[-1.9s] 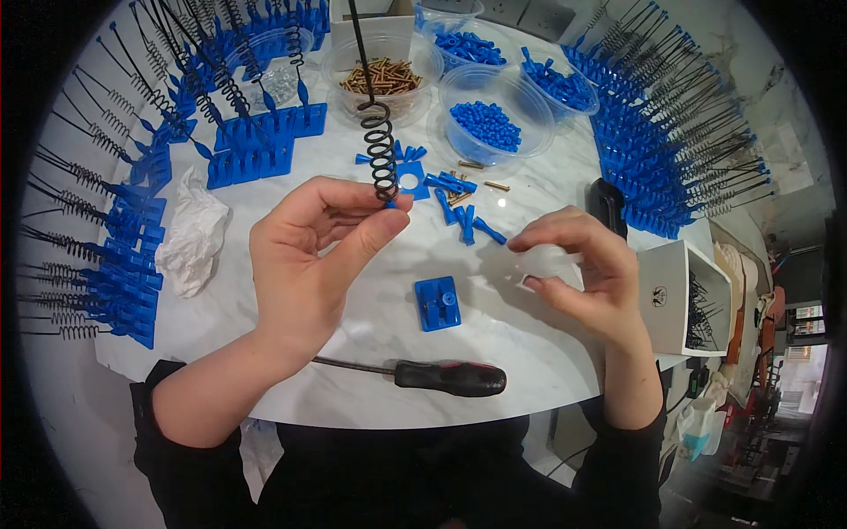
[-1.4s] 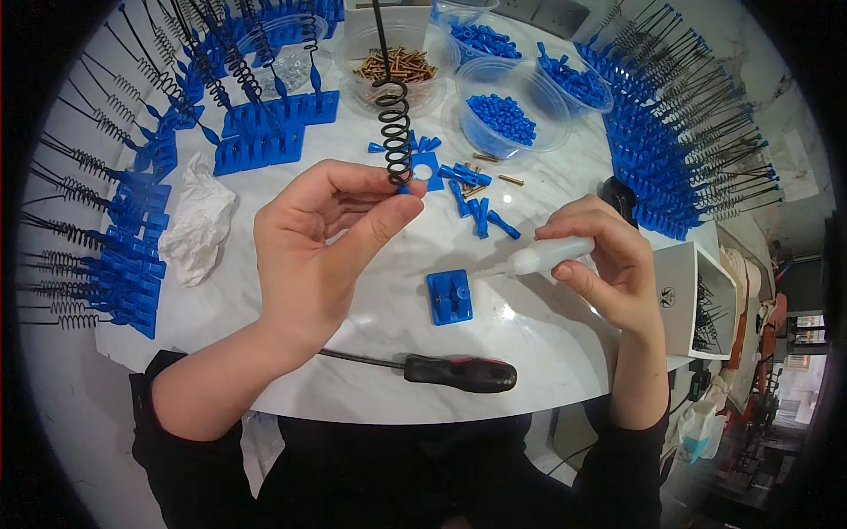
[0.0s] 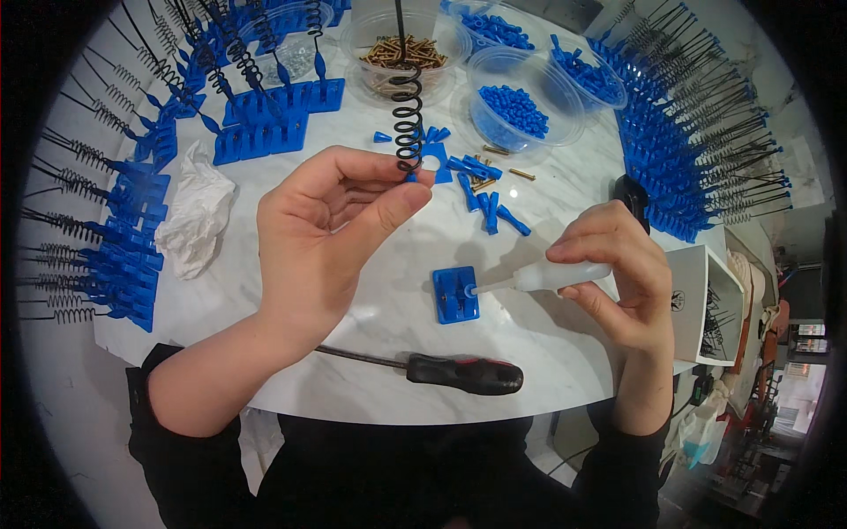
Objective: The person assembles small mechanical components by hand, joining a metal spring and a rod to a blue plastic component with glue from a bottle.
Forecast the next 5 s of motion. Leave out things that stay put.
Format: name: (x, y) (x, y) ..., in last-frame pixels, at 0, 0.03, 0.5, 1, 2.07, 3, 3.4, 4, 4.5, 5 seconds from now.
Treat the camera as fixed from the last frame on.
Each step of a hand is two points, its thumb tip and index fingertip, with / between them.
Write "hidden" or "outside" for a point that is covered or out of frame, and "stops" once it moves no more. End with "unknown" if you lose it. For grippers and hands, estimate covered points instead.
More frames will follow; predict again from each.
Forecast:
black coiled spring rod with blue ends: (406, 103) (407, 103) (405, 103) hidden (411, 102) (399, 108) (381, 103) (395, 101) stops
translucent white glue bottle: (556, 275) (556, 275) (556, 276) (554, 277) (555, 273) (600, 208) (565, 214) (532, 249) (529, 250) (590, 187)
right hand: (567, 293)/(559, 258) (567, 293)/(560, 258) (568, 295)/(560, 260) (566, 295)/(559, 261) (569, 291)/(563, 257) (609, 245)/(593, 180) (577, 237)/(577, 194) (556, 264)/(530, 237) (555, 265)/(528, 239) (583, 209)/(600, 172)

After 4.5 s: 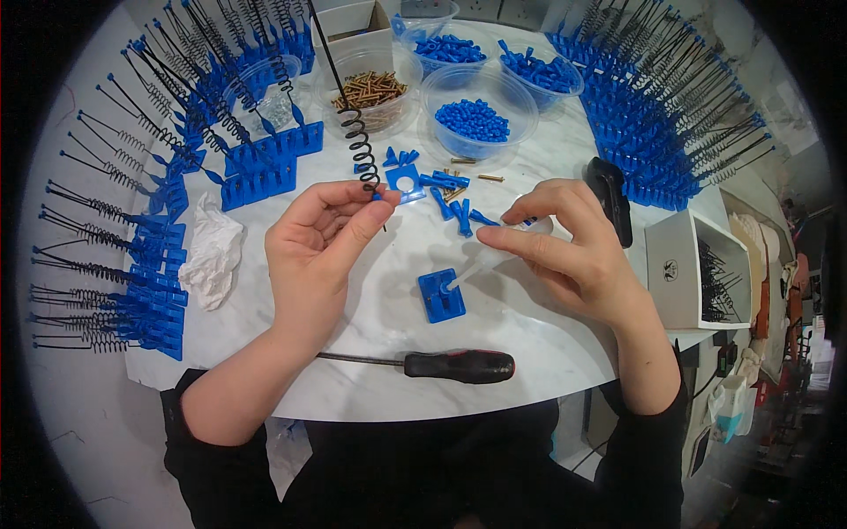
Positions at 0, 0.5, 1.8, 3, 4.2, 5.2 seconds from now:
black coiled spring rod with blue ends: (356, 140) (356, 143) (460, 179) (552, 217) (544, 256) (543, 258)
translucent white glue bottle: (507, 246) (563, 177) hidden (530, 183) stops
right hand: (530, 256)/(493, 235) (550, 198)/(560, 160) (434, 241)/(429, 197) (505, 260)/(506, 217) (487, 288)/(492, 244) (486, 290)/(491, 248)

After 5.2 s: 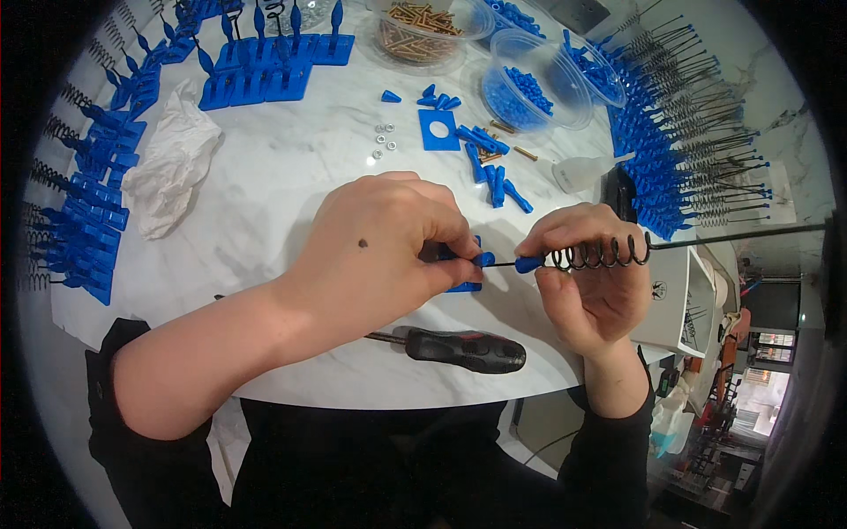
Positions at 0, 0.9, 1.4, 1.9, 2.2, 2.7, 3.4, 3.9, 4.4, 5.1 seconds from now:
black coiled spring rod with blue ends: (605, 253) (613, 247) (603, 247) (603, 248) (597, 246) (589, 243) (603, 239) (638, 239) (604, 238) (590, 238)
right hand: (526, 272)/(556, 228) (527, 268)/(579, 216) (524, 266)/(561, 223) (524, 266)/(553, 227) (520, 262)/(552, 227) (530, 259)/(547, 223) (534, 256)/(555, 221) (542, 264)/(591, 215) (523, 265)/(552, 223) (530, 257)/(548, 221)

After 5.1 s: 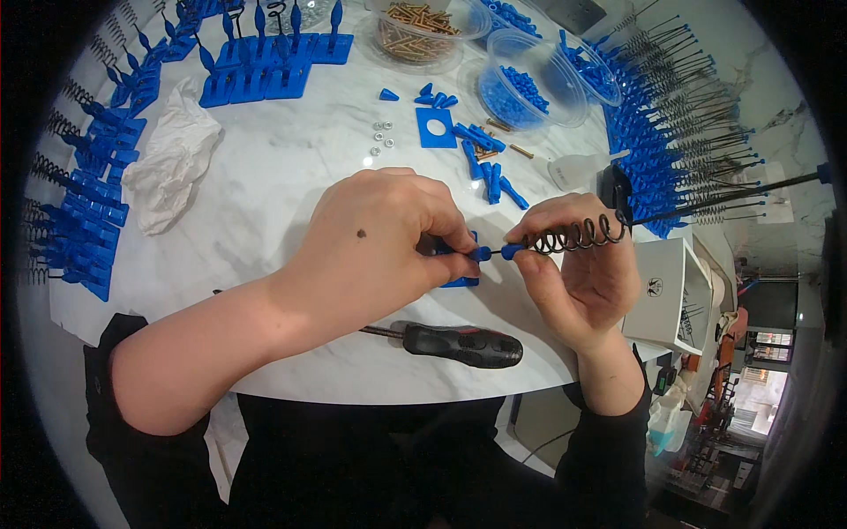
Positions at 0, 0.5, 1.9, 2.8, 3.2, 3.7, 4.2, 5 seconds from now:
black coiled spring rod with blue ends: (586, 233) (576, 233) (580, 230) (575, 226) (574, 226) (566, 220) (555, 200) (593, 174)
left hand: (448, 262)/(453, 249) (447, 262)/(452, 249) (448, 259)/(456, 248) (448, 259)/(456, 247) (456, 264)/(457, 249) (458, 259)/(454, 244) (458, 255)/(455, 237) (470, 266)/(470, 244)
right hand: (527, 252)/(544, 215) (519, 253)/(535, 222) (520, 251)/(535, 218) (507, 257)/(530, 217) (510, 256)/(515, 213) (509, 251)/(503, 217) (508, 238)/(497, 213) (524, 235)/(523, 211)

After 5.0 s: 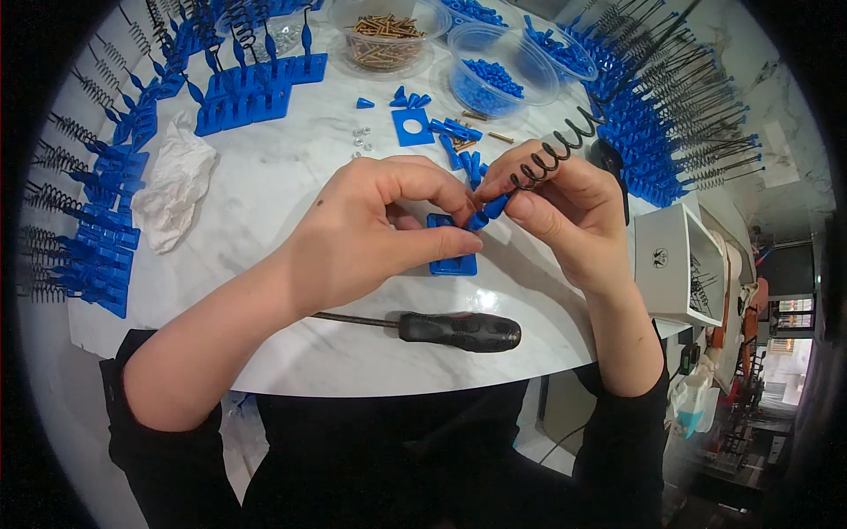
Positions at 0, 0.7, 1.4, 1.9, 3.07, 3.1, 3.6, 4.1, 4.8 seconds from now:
black coiled spring rod with blue ends: (562, 143) (580, 154) stops
left hand: (458, 252)/(456, 231) (472, 242)/(474, 231) (469, 244)/(473, 227) (465, 245)/(475, 232) (464, 241)/(474, 228) (464, 242)/(474, 229) (464, 244)/(474, 228) (465, 244)/(478, 223) (465, 244)/(482, 220)
right hand: (502, 213)/(500, 190) (520, 208)/(507, 177) (512, 220)/(506, 186) (508, 221)/(503, 194) stops

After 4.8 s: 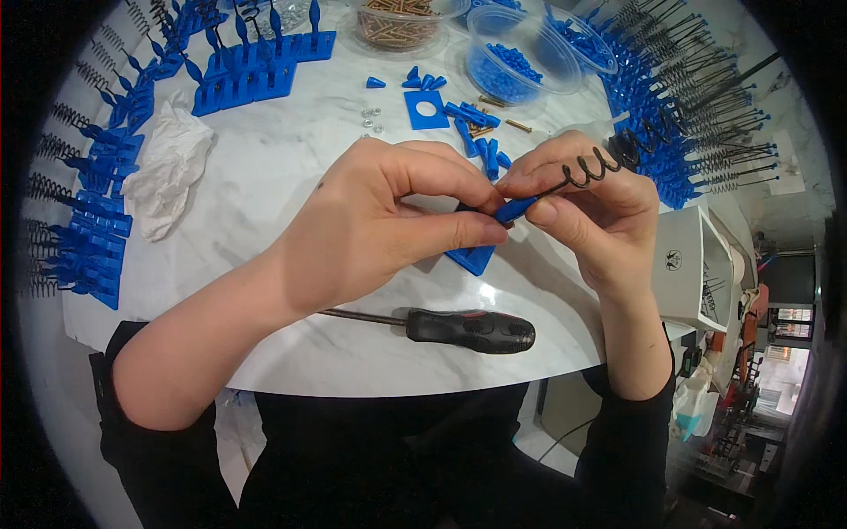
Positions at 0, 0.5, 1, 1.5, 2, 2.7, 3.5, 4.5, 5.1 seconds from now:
black coiled spring rod with blue ends: (614, 153) (589, 109) (592, 101) (595, 109) (591, 110) (583, 105) (538, 113) (531, 113) (523, 113)
blue plastic square base with socket: (471, 253) (476, 246) (476, 261) (473, 262) (470, 260) (463, 254) (440, 261) (437, 264) (435, 267)
left hand: (481, 238)/(499, 214) (485, 229)/(499, 210) (493, 232)/(503, 227) (492, 233)/(496, 231) (489, 232)/(494, 230) (484, 228)/(492, 222) (455, 235)/(462, 229) stops
right hand: (524, 217)/(520, 185) (552, 188)/(527, 156) (555, 184)/(530, 166) (533, 198)/(528, 179) (531, 197)/(528, 185) (518, 196)/(518, 182) (502, 206)/(490, 200) (492, 208)/(480, 203) (487, 211)/(475, 206)

